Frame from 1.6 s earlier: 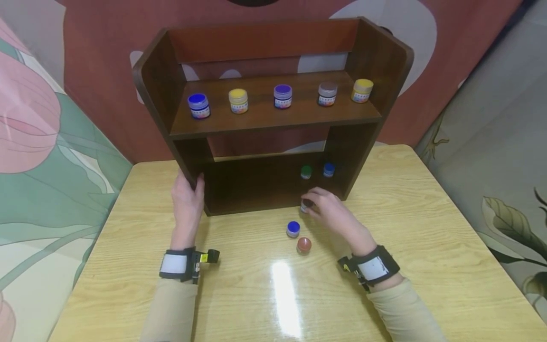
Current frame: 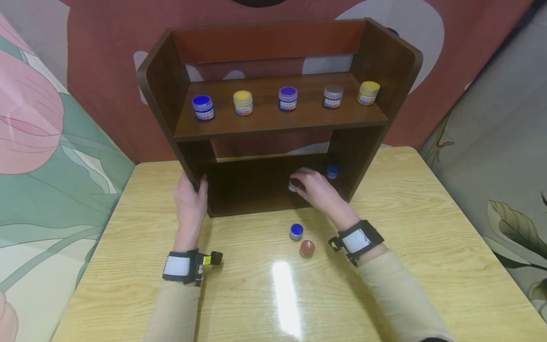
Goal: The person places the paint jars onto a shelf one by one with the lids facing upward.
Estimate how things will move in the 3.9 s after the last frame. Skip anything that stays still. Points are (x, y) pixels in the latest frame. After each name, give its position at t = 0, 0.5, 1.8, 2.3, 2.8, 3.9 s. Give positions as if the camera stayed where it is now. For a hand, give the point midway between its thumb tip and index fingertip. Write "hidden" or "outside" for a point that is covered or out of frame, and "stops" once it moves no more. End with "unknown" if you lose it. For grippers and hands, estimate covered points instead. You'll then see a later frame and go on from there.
small paint jar with black lid: (294, 185) (289, 178) (282, 175) stops
right hand: (294, 184) (289, 177) (283, 174) (282, 175) (281, 176) (291, 197)

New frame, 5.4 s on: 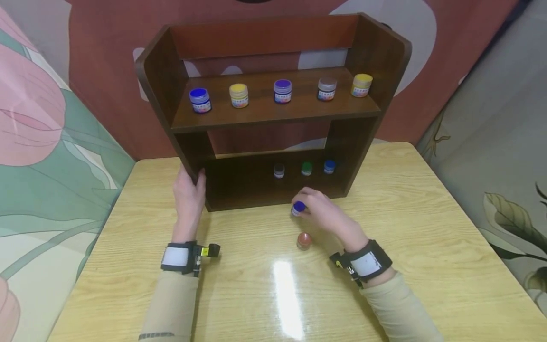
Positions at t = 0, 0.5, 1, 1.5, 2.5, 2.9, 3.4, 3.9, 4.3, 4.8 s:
small paint jar with dark blue lid: (297, 208) (299, 204) (297, 202) (298, 200) (284, 181) (273, 176) (264, 174) (259, 172) (253, 174) (252, 175)
right hand: (297, 211) (298, 205) (297, 202) (297, 200) (284, 180) (273, 174) (264, 172) (258, 170) (254, 173) (251, 175)

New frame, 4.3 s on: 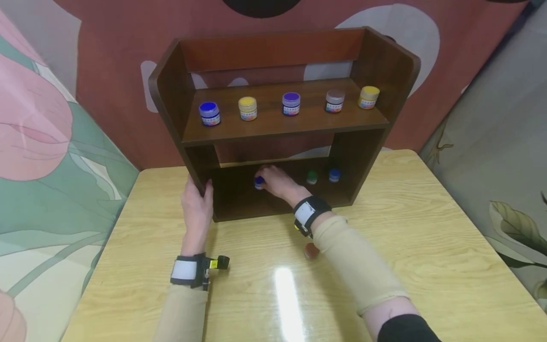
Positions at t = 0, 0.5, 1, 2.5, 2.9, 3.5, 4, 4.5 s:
small paint jar with red-brown lid: (311, 251) (311, 251) (311, 251) (311, 251) (311, 251) (310, 247) (310, 237) (308, 225)
right hand: (260, 182) (257, 184) (256, 184) (283, 207) (300, 233) (311, 252) (312, 242) (305, 226)

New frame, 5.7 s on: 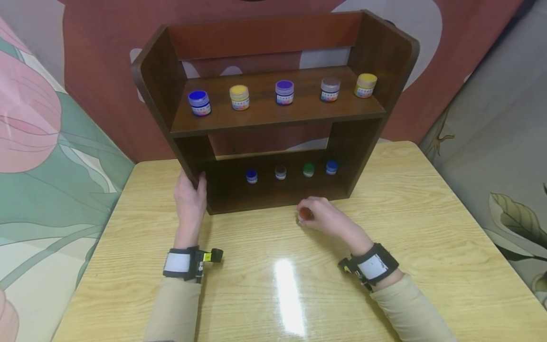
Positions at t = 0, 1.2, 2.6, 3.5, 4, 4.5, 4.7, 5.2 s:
small paint jar with red-brown lid: (303, 216) (301, 216) (299, 208) (285, 198) (279, 194) (269, 189) (264, 187) (250, 185)
right hand: (301, 220) (300, 219) (298, 209) (285, 197) (279, 192) (269, 188) (264, 187) (250, 185)

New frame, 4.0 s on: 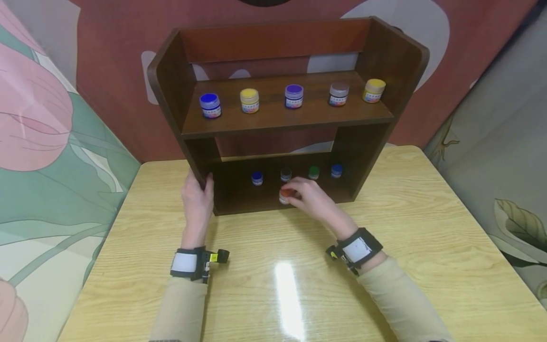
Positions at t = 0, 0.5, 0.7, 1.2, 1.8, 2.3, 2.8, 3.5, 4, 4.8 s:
small paint jar with red-brown lid: (285, 196) (275, 191) (270, 189) (257, 186) (245, 183) (239, 182) (234, 183) (230, 183) stops
right hand: (285, 194) (275, 190) (270, 189) (256, 187) (244, 184) (239, 183) (232, 185) (228, 186) (229, 185) (238, 178)

